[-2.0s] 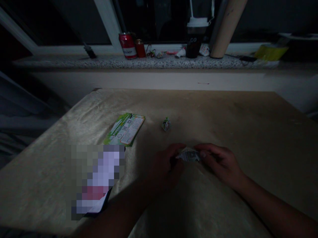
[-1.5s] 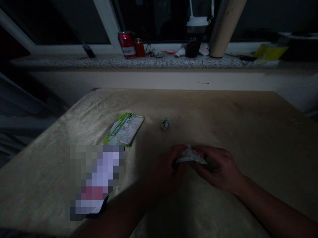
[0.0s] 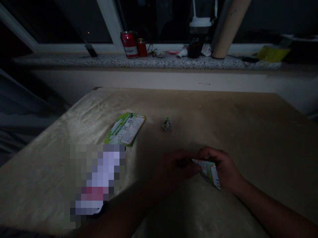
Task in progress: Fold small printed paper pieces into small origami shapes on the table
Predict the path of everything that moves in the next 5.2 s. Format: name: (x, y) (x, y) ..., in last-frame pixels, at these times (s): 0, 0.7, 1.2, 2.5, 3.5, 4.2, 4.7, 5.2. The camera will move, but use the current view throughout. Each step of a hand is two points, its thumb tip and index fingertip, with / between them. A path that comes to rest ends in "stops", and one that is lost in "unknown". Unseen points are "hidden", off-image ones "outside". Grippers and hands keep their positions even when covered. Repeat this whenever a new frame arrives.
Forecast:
small folded printed paper piece: (209, 171) (205, 173) (202, 174) (184, 154) (186, 159) (187, 161) (187, 161) (192, 167)
left hand: (203, 169)/(200, 162) (207, 181)/(206, 163) (212, 193)/(208, 166) (193, 160)/(189, 156) (198, 166)/(193, 157) (198, 166)/(193, 154) (199, 170)/(193, 155) (200, 168)/(195, 177)
right hand: (196, 169)/(201, 167) (195, 171)/(199, 161) (193, 171)/(194, 155) (199, 159)/(197, 165) (198, 163)/(203, 181) (200, 162)/(203, 180) (196, 169)/(208, 184) (200, 172)/(212, 184)

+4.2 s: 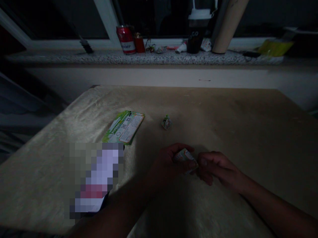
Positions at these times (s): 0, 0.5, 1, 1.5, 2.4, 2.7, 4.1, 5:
small folded printed paper piece: (186, 159) (187, 158) (192, 164) (194, 172) (196, 180) (198, 179) (194, 154) (194, 153)
left hand: (198, 164)/(193, 152) (198, 168)/(193, 153) (200, 166)/(195, 175) (203, 169)/(197, 174) (197, 173)/(192, 169) (196, 172)/(193, 172) (200, 165)/(197, 171) (199, 164)/(193, 173)
right hand: (200, 160)/(203, 177) (196, 167)/(208, 181) (199, 170)/(212, 182) (203, 175)/(216, 183) (205, 178)/(218, 187) (205, 175)/(217, 188) (203, 155)/(209, 171) (204, 154)/(210, 171)

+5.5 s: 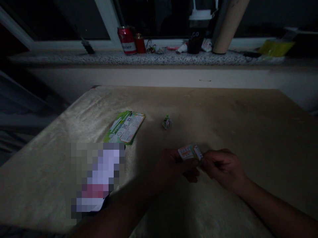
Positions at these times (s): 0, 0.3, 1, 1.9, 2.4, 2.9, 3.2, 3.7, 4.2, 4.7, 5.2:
small folded printed paper piece: (190, 153) (194, 154) (188, 154) (188, 155) (189, 155) (189, 159) (192, 164) (190, 166) (192, 167) (196, 169) (197, 169)
left hand: (202, 162)/(198, 166) (199, 155)/(200, 160) (198, 157)/(195, 163) (191, 152)/(190, 161) (191, 153)/(191, 154) (191, 160)/(191, 161) (192, 162)/(193, 166) (195, 170)/(196, 171) (193, 170)/(195, 171) (197, 169)/(198, 172) (197, 166)/(198, 170)
right hand: (201, 160)/(211, 174) (202, 157)/(209, 172) (197, 161)/(202, 176) (196, 165)/(210, 179) (198, 167)/(209, 181) (200, 168)/(207, 182) (200, 171)/(207, 184) (200, 171)/(204, 183) (201, 169)/(210, 182) (200, 168)/(212, 179) (203, 166)/(213, 177)

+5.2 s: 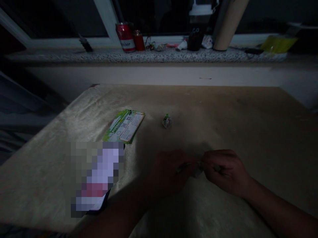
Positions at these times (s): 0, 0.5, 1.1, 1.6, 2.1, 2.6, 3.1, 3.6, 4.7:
small folded printed paper piece: (197, 168) (198, 180) (200, 173) (199, 170) (200, 164) (199, 161) (200, 162) (196, 163) (195, 167)
left hand: (197, 165)/(198, 168) (201, 170)/(201, 174) (196, 165)/(198, 170) (204, 170)/(200, 175) (203, 168)/(196, 174) (200, 162)/(197, 170) (194, 162)/(188, 176) (193, 164)/(183, 173) (193, 156)/(194, 161)
right hand: (203, 164)/(213, 176) (201, 168)/(216, 179) (202, 164)/(216, 177) (203, 162)/(214, 175) (205, 159)/(215, 173) (207, 160)/(216, 173) (205, 165)/(216, 178) (201, 166)/(211, 180) (201, 160)/(211, 174)

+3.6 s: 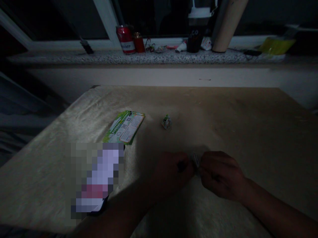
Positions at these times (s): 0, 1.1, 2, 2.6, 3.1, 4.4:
small folded printed paper piece: (196, 164) (195, 168) (201, 172) (201, 170) (200, 168) (199, 165)
left hand: (193, 165)/(183, 174) (193, 157)/(194, 162) (201, 174)/(203, 177) (201, 174)/(202, 174) (204, 176)/(199, 180) (206, 178)/(200, 181)
right hand: (201, 167)/(211, 181) (201, 161)/(210, 175) (194, 162)/(205, 171) (193, 162)/(203, 172) (194, 160)/(204, 171) (195, 155)/(205, 170)

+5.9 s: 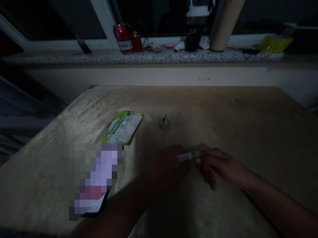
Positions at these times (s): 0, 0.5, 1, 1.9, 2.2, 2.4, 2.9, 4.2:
small folded printed paper piece: (190, 157) (188, 156) (191, 159) (190, 166) (192, 169) (194, 166) (194, 171) (190, 161)
left hand: (193, 162)/(191, 163) (194, 158)/(190, 161) (193, 156)/(196, 158) (191, 162)/(193, 160) (189, 165)/(189, 165) (186, 165)/(188, 166) (185, 165)/(189, 171) (190, 178)/(193, 169)
right hand: (197, 156)/(205, 171) (195, 161)/(203, 171) (195, 161)/(204, 171) (195, 169)/(204, 177) (199, 168)/(208, 176) (200, 164)/(206, 173) (199, 166)/(206, 175) (195, 160)/(198, 167)

